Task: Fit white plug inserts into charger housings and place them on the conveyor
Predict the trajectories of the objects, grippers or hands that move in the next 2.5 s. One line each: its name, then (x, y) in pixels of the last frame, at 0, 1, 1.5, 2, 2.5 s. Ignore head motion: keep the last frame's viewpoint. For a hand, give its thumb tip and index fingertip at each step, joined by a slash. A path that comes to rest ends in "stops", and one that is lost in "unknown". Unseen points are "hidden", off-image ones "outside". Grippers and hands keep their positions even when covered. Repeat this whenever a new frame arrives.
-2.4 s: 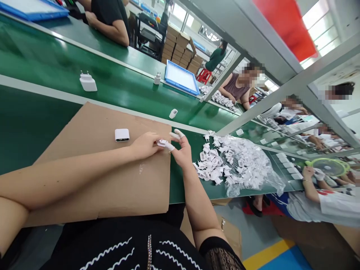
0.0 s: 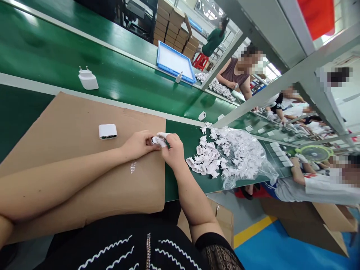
white charger housing: (157, 140) (193, 154) (186, 151) (179, 148) (163, 142)

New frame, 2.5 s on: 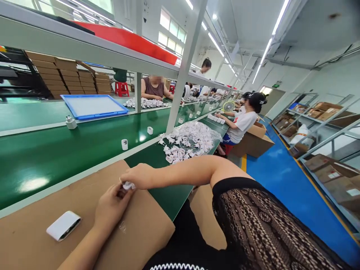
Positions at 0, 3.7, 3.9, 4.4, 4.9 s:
white charger housing: (128, 186) (141, 181) (135, 182) (30, 176) outside
white charger housing: (125, 144) (125, 144) (125, 144) (125, 144) outside
plastic bag of white plug inserts: (191, 141) (185, 146) (189, 146) stops
left hand: (132, 188)/(127, 189) (134, 190)/(128, 182) (132, 186)/(126, 180) (42, 176)/(29, 177) outside
right hand: (130, 185)/(124, 183) (202, 149)/(205, 145) (189, 155)/(190, 148) (173, 165)/(170, 158) (166, 159)/(164, 155)

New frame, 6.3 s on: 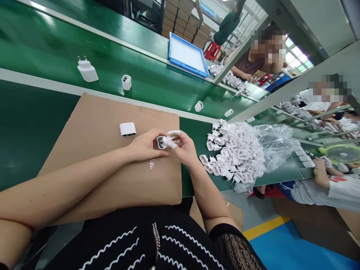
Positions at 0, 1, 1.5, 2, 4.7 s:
white charger housing: (161, 142) (161, 141) (160, 141) (160, 142) (99, 54)
white charger housing: (199, 106) (199, 106) (199, 106) (199, 106) (191, 104)
left hand: (169, 152)/(167, 137) (167, 147)/(164, 142) (167, 148)/(164, 142) (166, 147)/(163, 143) (193, 108)/(192, 102)
right hand: (167, 141)/(169, 135) (170, 141)/(160, 138) (168, 141)/(160, 136) (170, 143)/(161, 141) (201, 142)/(198, 134)

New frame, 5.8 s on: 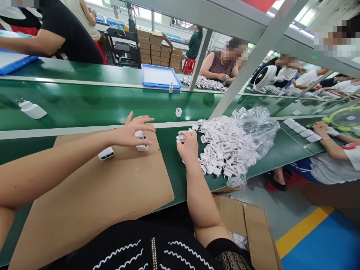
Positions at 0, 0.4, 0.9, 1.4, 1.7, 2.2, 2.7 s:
white charger housing: (178, 112) (176, 109) (164, 125) (136, 133) stops
white charger housing: hidden hidden hidden (148, 168) (126, 164) (149, 159) (152, 159)
white plug insert: (181, 139) (178, 137) (174, 136) (159, 149) (154, 151) (142, 158) (140, 157)
left hand: (152, 142)/(155, 133) (178, 117)/(174, 106) (165, 128)/(170, 119) (138, 173)/(150, 160) (122, 170)/(130, 155) (144, 163)/(143, 158) (144, 163)/(142, 161)
right hand: (181, 142)/(179, 134) (177, 139)/(176, 132) (174, 134)/(172, 128) (159, 145)/(159, 143) (151, 152)/(156, 143) (143, 158)/(139, 150) (143, 159)/(135, 156)

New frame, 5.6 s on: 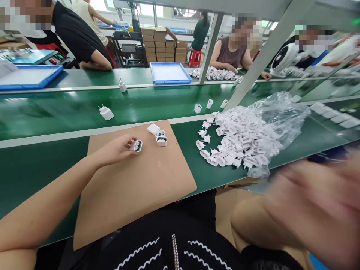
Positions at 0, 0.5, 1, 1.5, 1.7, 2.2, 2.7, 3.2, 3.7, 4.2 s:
white charger housing: (137, 146) (140, 151) (130, 153) (119, 151) (118, 151) (123, 152) (123, 120) (57, 117) stops
white plug insert: (200, 145) (197, 146) (147, 144) (147, 151) (147, 150) (146, 149) hidden hidden hidden hidden
white charger housing: (197, 108) (197, 108) (197, 108) (197, 108) (197, 108) (197, 108) (197, 108) (197, 108) (186, 127) (169, 154)
white plug insert: hidden hidden hidden hidden hidden hidden (203, 127) (194, 126) (182, 131) (162, 149)
left hand: (138, 153)/(140, 142) (151, 158)/(149, 146) (147, 162)/(150, 147) (149, 157)/(147, 154) (150, 157)/(147, 156) (147, 157)/(148, 152) (136, 125)/(134, 125) (152, 115)/(150, 101) unknown

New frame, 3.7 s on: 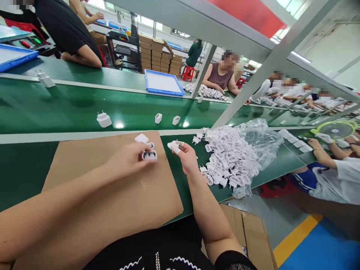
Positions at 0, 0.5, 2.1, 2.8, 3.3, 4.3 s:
white charger housing: (173, 139) (155, 167) (107, 117) (83, 120) stops
white plug insert: (174, 147) (150, 166) hidden hidden hidden hidden
white charger housing: (159, 119) (159, 119) (159, 119) (129, 123) (149, 170) (152, 171)
white plug insert: hidden hidden (182, 154) (172, 150) (155, 168) (153, 166)
right hand: (172, 146)/(172, 143) (150, 168)/(146, 162) (185, 156)/(180, 150) (167, 153)/(172, 142) (155, 168)/(152, 163) (155, 170)/(150, 164)

